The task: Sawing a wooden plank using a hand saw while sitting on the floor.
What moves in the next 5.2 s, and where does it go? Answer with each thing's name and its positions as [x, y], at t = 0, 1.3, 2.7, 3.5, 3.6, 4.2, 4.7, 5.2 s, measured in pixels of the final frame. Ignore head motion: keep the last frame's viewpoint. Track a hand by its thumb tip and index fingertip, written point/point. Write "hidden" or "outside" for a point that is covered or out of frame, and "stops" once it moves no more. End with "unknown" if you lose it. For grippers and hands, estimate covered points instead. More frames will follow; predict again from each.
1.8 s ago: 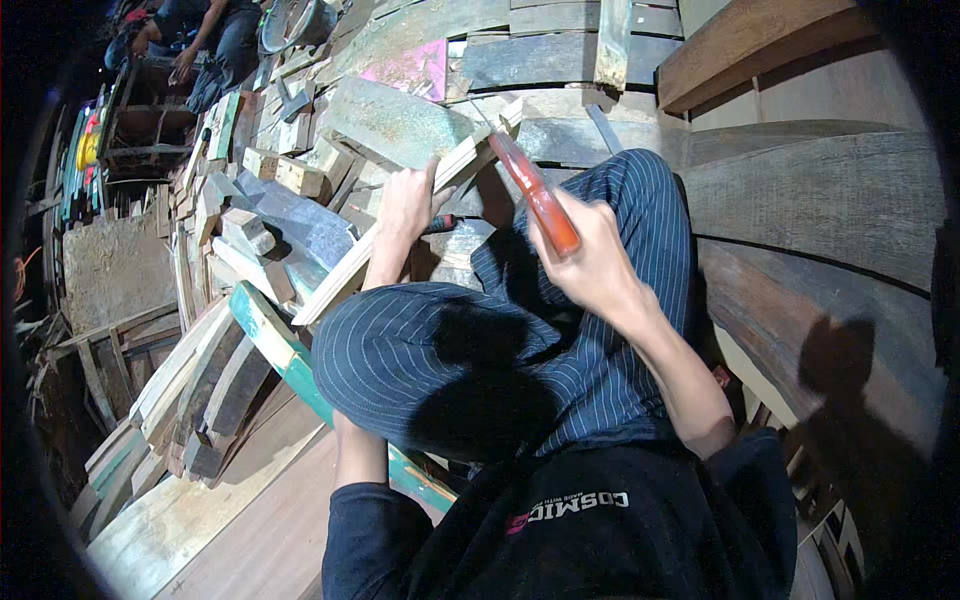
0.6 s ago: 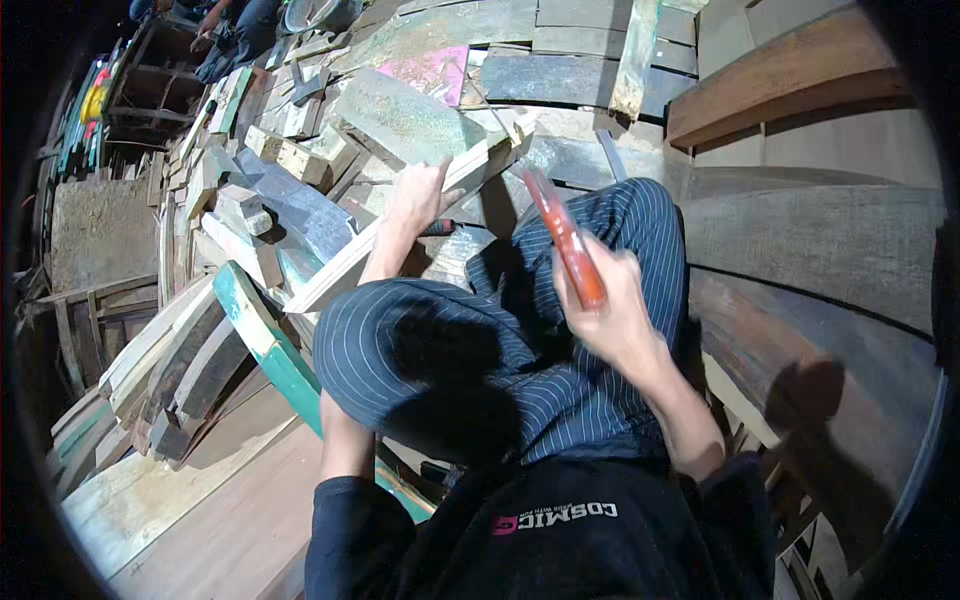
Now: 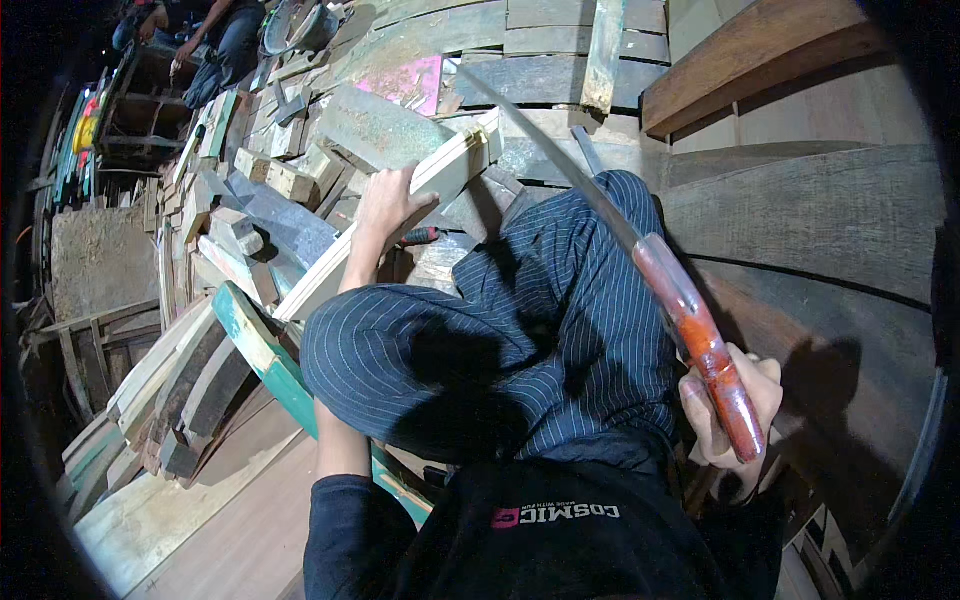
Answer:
hand saw with red handle: [618, 232] [526, 186] [529, 202] [485, 137] [491, 156] [518, 194] [524, 206] [531, 227]
white wooden plank: [386, 214] [374, 223] [375, 234] [379, 232] [373, 233] [373, 230] [375, 227] [372, 235]
right hand: [672, 392]/[683, 364] [586, 294]/[603, 274] [590, 320]/[599, 314] [533, 217]/[544, 216] [542, 251]/[555, 251] [568, 293]/[568, 284] [568, 307]/[568, 298] [572, 334]/[570, 315]

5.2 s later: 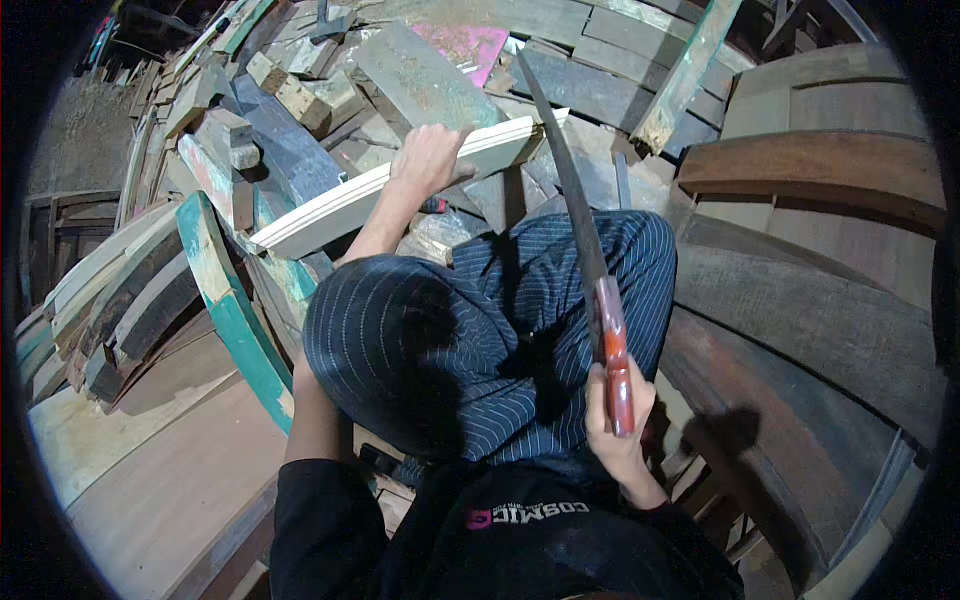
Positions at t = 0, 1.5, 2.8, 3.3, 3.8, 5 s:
hand saw with red handle: [586, 240] [594, 176] [573, 223] [574, 186] [579, 163] [570, 224]
white wooden plank: [398, 184] [412, 190] [398, 173] [396, 182] [412, 169] [399, 173]
right hand: [593, 354]/[596, 336] [597, 279]/[598, 269] [588, 337]/[589, 314] [597, 295]/[598, 280] [579, 285]/[582, 273] [577, 336]/[582, 318]

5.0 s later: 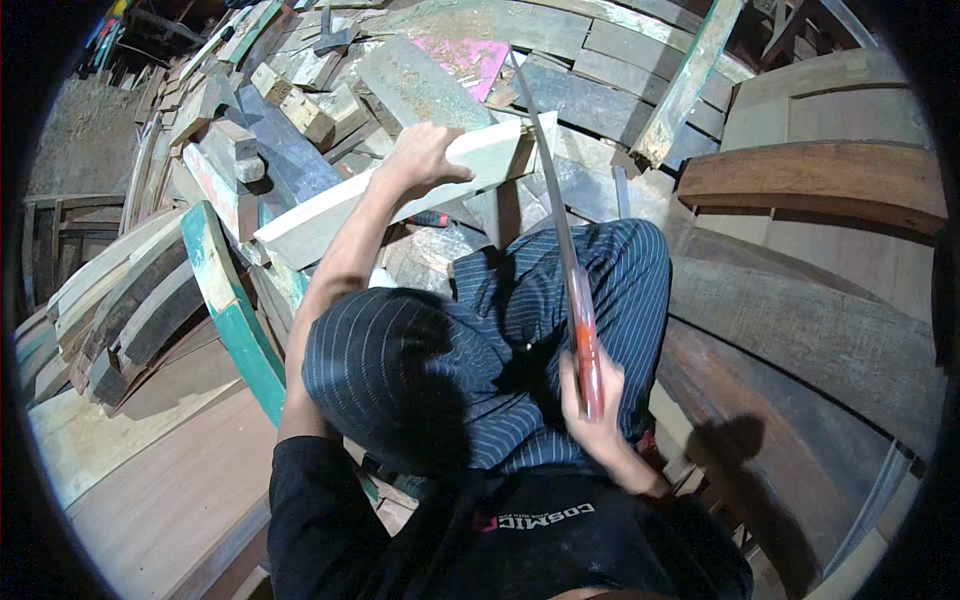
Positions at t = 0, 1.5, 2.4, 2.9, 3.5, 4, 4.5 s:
hand saw with red handle: [566, 240] [592, 185] [585, 200] [599, 171] [566, 180] [569, 146] [569, 153]
white wooden plank: [398, 187] [409, 199] [405, 189] [415, 183] [413, 190] [426, 191] [423, 195]
left hand: [474, 175]/[464, 144] [487, 181]/[462, 144] [491, 183]/[459, 146] [485, 166]/[457, 134] [463, 203]/[472, 135] [477, 210]/[486, 142] [483, 208]/[491, 140]
right hand: [572, 351]/[577, 333] [631, 290]/[637, 294] [594, 312]/[601, 313] [601, 290]/[612, 294] [590, 278]/[591, 276] [582, 221]/[577, 225] [588, 227]/[585, 231]

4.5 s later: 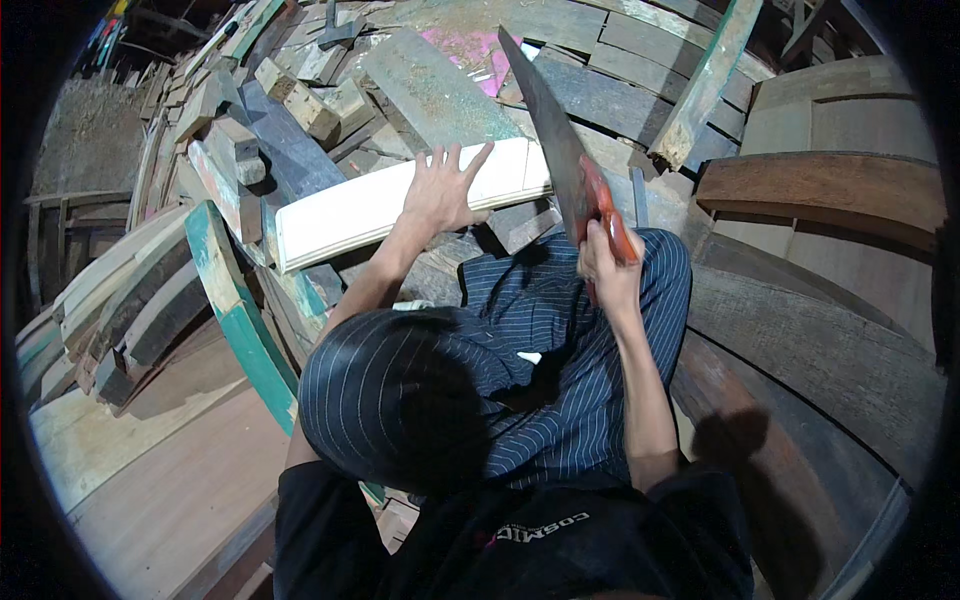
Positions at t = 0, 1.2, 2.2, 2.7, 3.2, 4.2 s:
hand saw with red handle: [566, 154] [566, 182] [565, 184] [562, 170] [561, 157] [577, 205]
right hand: [587, 233]/[584, 237] [599, 267]/[608, 287] [600, 268]/[601, 279] [594, 249]/[595, 269] [602, 238]/[605, 255] [642, 299]/[637, 288]

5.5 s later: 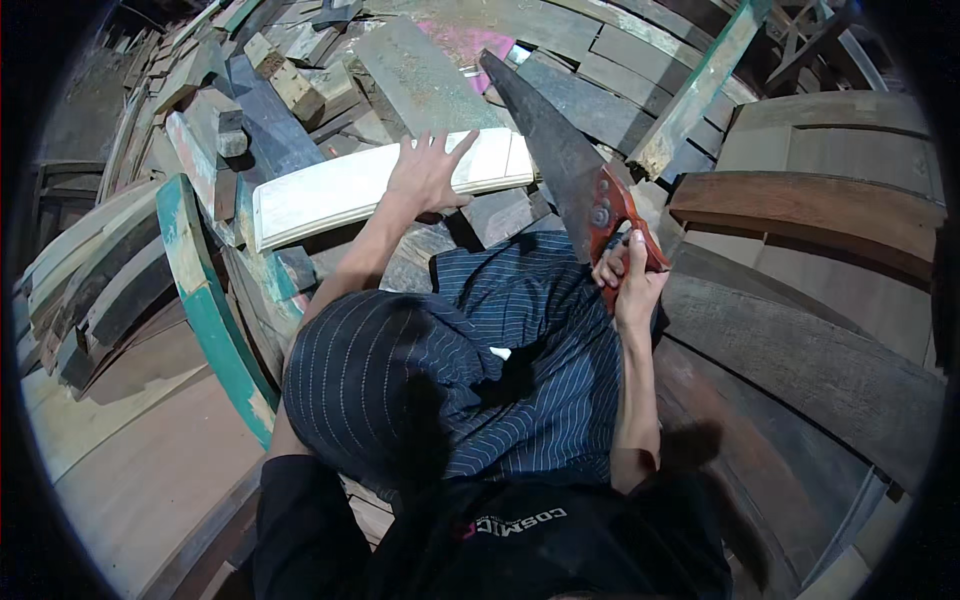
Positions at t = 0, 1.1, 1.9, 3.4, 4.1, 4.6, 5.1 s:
hand saw with red handle: [571, 169] [549, 170] [553, 143] [570, 217] [543, 132] stops
right hand: [633, 238]/[621, 250] [605, 251]/[597, 244] [598, 216]/[588, 217] [623, 323]/[615, 319] [600, 212]/[586, 222] [593, 211]/[581, 214] [589, 208]/[579, 211]

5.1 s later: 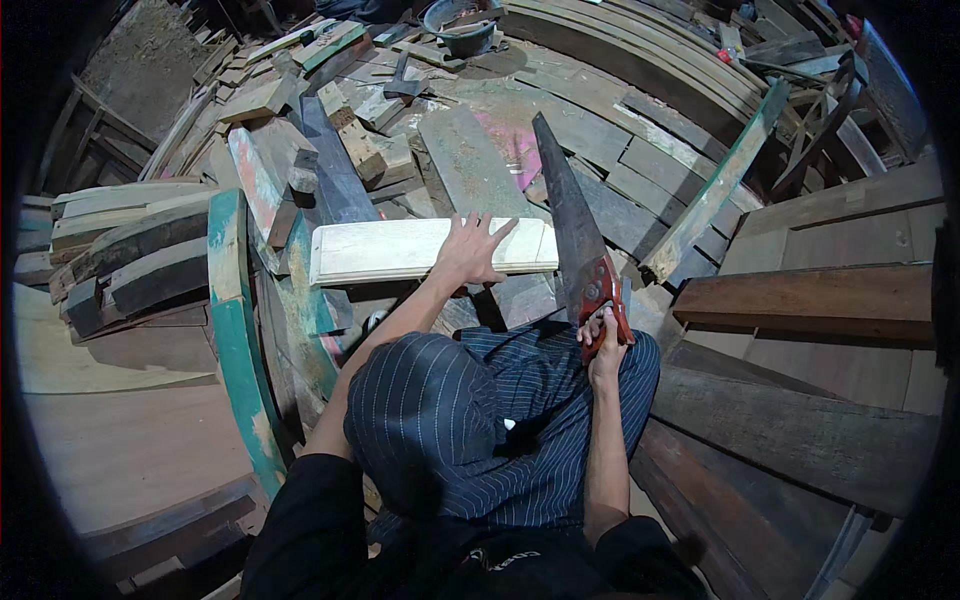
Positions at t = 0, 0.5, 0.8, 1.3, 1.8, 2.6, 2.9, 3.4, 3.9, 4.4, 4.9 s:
hand saw with red handle: [578, 237] [577, 236] [579, 233] [577, 235] [577, 229] [576, 230] [576, 232] [579, 229] [584, 267] [579, 260] [590, 324]
right hand: [609, 309]/[600, 311] [609, 310]/[600, 313] [610, 308]/[600, 311] [613, 310]/[604, 313] [613, 306]/[604, 310] [612, 307]/[603, 309] [611, 307]/[602, 311] [613, 307]/[603, 311] [621, 348]/[613, 355] [603, 331]/[595, 332] [611, 411]/[606, 398]

